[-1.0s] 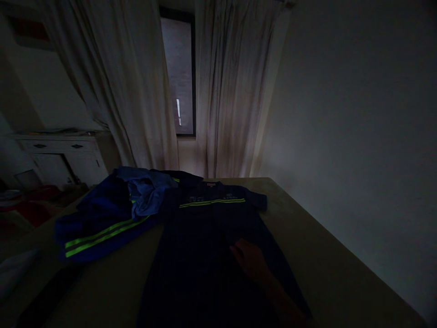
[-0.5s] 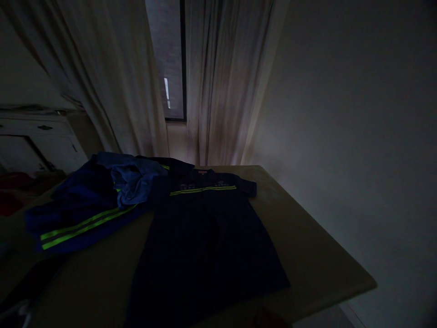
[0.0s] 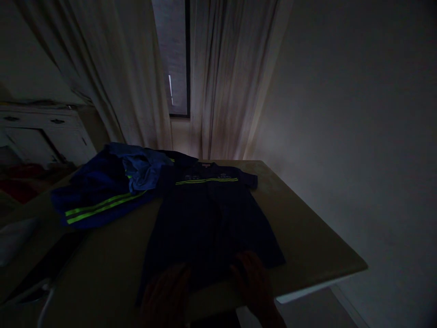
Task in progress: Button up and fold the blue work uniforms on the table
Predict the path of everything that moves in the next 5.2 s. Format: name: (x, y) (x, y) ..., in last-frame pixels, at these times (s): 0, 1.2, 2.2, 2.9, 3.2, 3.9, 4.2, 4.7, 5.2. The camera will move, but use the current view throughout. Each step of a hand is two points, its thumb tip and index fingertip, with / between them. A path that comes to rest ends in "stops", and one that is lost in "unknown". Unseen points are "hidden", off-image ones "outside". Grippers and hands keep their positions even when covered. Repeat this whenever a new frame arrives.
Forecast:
navy short-sleeved work shirt: (208, 221) (209, 231) stops
left hand: (186, 291)/(192, 270) (186, 270)/(196, 261) (209, 204)/(210, 203) stops
right hand: (234, 267)/(235, 257) (218, 241)/(223, 243) (216, 203)/(214, 204) (219, 201)/(217, 205) (219, 201)/(218, 200) (216, 204)/(212, 202) (213, 204)/(210, 203) (214, 205)/(212, 204) (214, 205)/(213, 205)

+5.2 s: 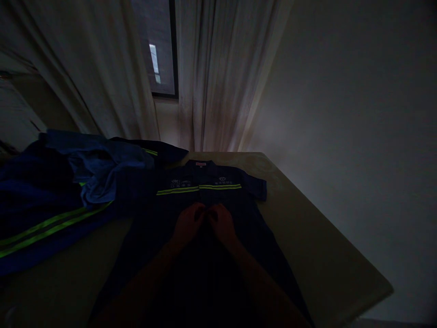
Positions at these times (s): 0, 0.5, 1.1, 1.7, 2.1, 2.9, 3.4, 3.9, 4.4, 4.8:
left hand: (203, 213)/(206, 209) (203, 214)/(206, 210) (204, 212)/(206, 211) (204, 214)/(207, 211) (203, 213)/(207, 212) (205, 214)/(206, 212) (198, 201)/(203, 198) (199, 231)/(203, 230) (201, 234)/(206, 234) (199, 234)/(204, 236)
right hand: (208, 213)/(206, 213) (208, 212)/(205, 213) (209, 212)/(206, 213) (209, 212)/(207, 213) (209, 212)/(206, 213) (210, 208)/(208, 210) (204, 241)/(208, 232) (213, 236)/(211, 233) (210, 232)/(210, 233) (211, 229)/(209, 236)

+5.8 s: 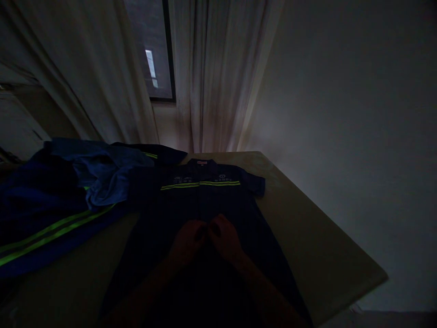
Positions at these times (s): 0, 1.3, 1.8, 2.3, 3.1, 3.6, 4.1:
left hand: (203, 233)/(209, 228) (203, 273)/(214, 267) (203, 277)/(211, 271) (202, 278)/(210, 273) (209, 270)/(210, 271) (203, 270)/(201, 272) (209, 272)/(210, 267)
right hand: (211, 229)/(209, 230) (218, 256)/(215, 262) (221, 280)/(212, 275) (222, 281)/(214, 279) (217, 276)/(215, 272) (214, 275)/(210, 273) (216, 269)/(215, 270)

